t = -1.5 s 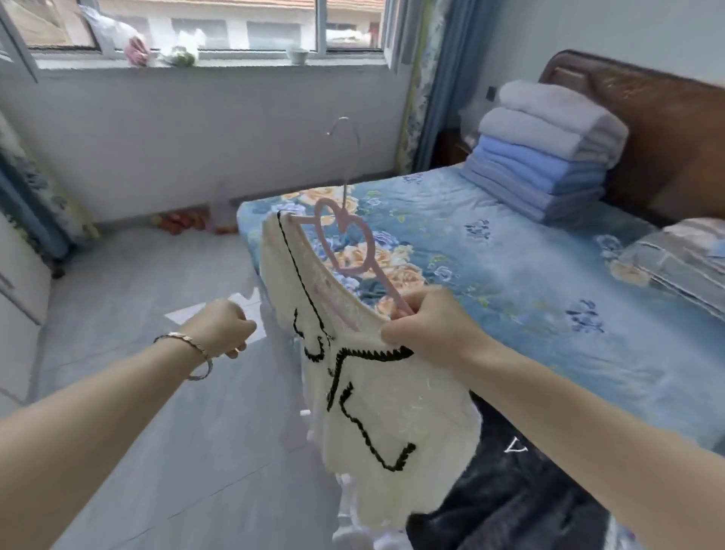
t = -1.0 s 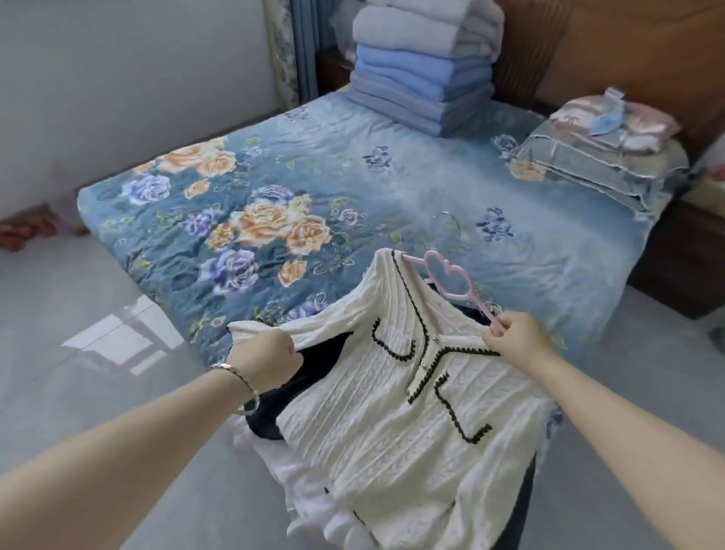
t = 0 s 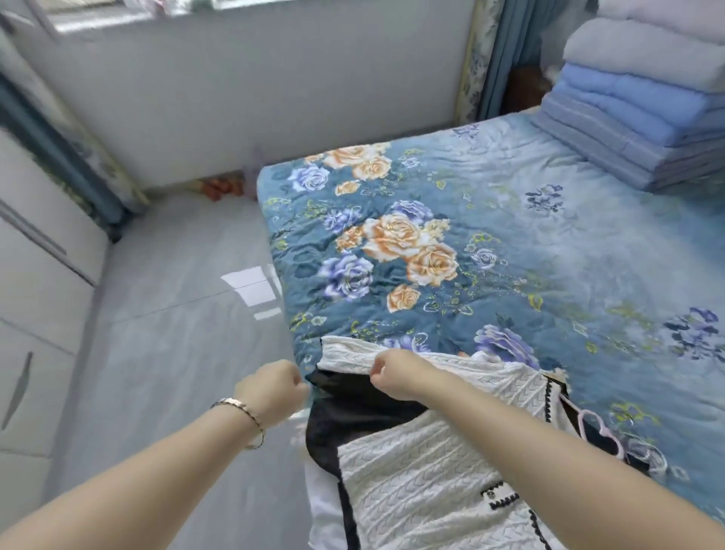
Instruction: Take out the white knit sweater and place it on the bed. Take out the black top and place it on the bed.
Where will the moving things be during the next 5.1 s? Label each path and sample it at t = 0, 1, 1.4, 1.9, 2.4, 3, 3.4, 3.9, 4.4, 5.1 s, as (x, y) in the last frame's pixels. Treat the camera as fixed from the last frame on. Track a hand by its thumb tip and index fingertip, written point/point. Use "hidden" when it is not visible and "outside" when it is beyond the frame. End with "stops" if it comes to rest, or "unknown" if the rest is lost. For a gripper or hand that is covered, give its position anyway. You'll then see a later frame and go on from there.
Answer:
black top with red plaid trim: hidden hidden hidden hidden hidden outside outside outside (471, 525) (396, 478)

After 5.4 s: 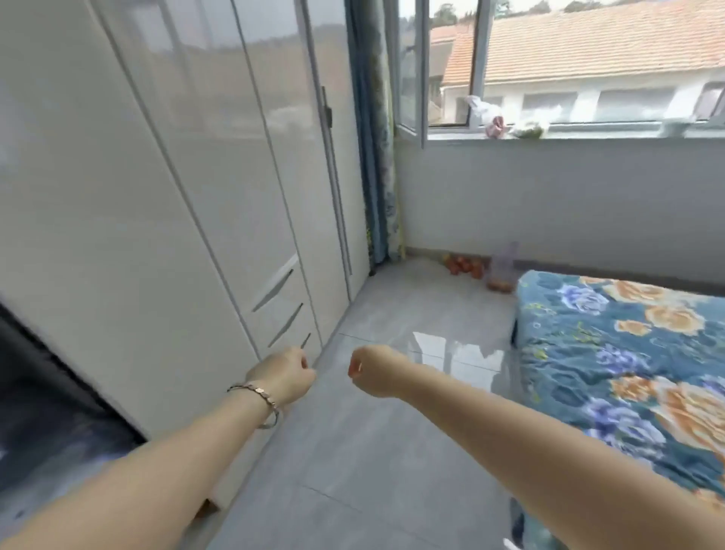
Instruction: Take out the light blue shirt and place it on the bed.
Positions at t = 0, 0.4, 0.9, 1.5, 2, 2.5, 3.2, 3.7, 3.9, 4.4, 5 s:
light blue button-up shirt: outside outside outside outside outside (174, 308) (406, 418) outside outside outside outside
left hand: (311, 374)/(314, 383) outside outside outside outside (66, 228)/(67, 252) (372, 309)/(365, 327) (658, 532)/(631, 549) outside outside (572, 478)/(569, 489)
right hand: (366, 372)/(360, 379) (74, 268)/(83, 275) outside outside outside (112, 188)/(150, 192) (459, 320)/(503, 376) unknown

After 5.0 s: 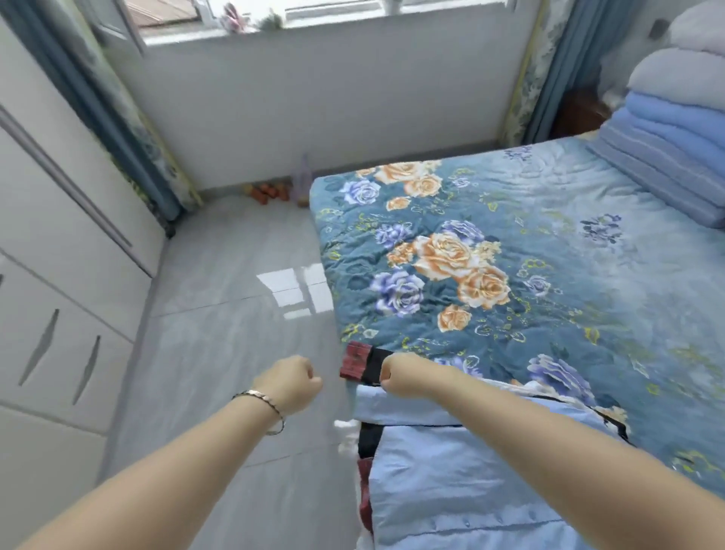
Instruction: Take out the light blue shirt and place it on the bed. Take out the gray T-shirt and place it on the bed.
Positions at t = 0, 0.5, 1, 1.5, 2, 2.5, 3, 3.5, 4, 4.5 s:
gray-green T-shirt with tag: hidden hidden hidden hidden hidden hidden outside outside outside (517, 543)
left hand: (303, 374)/(298, 387) outside unknown
right hand: (382, 376)/(387, 392) outside unknown

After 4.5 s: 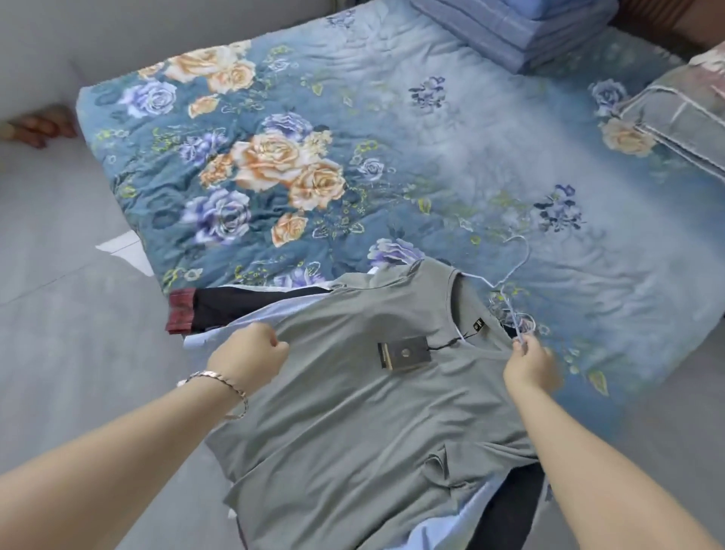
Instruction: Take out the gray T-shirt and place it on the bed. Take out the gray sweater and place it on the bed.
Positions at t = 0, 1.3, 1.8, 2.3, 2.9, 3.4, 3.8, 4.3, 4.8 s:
gray-green T-shirt with tag: (368, 425) hidden hidden hidden hidden hidden hidden (225, 533) (225, 533)

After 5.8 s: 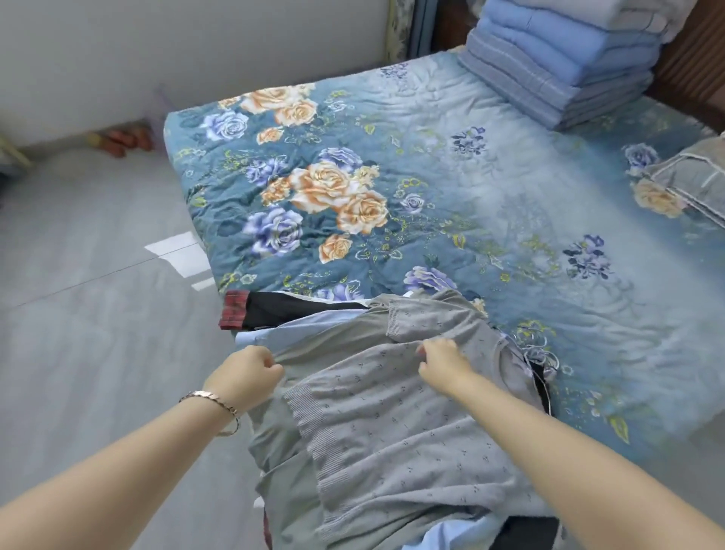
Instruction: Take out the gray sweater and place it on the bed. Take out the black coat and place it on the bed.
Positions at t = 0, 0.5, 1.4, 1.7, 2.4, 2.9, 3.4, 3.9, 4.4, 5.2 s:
black zip-up coat: hidden hidden hidden hidden hidden hidden outside outside (94, 531) (407, 448)
left hand: (274, 365)/(269, 379) outside unknown
right hand: (435, 360)/(428, 349) outside unknown

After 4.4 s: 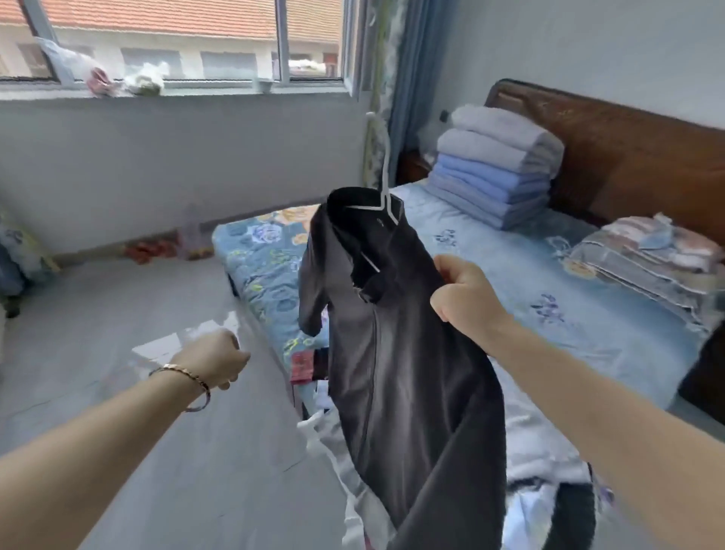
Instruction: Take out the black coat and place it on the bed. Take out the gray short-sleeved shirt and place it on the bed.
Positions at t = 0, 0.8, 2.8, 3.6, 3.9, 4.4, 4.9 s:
black zip-up coat: (408, 391) (487, 434) hidden hidden hidden hidden hidden
left hand: (237, 355)/(239, 370) (432, 349)/(434, 358) unknown
right hand: (449, 309)/(438, 293) (592, 381)/(590, 375) unknown

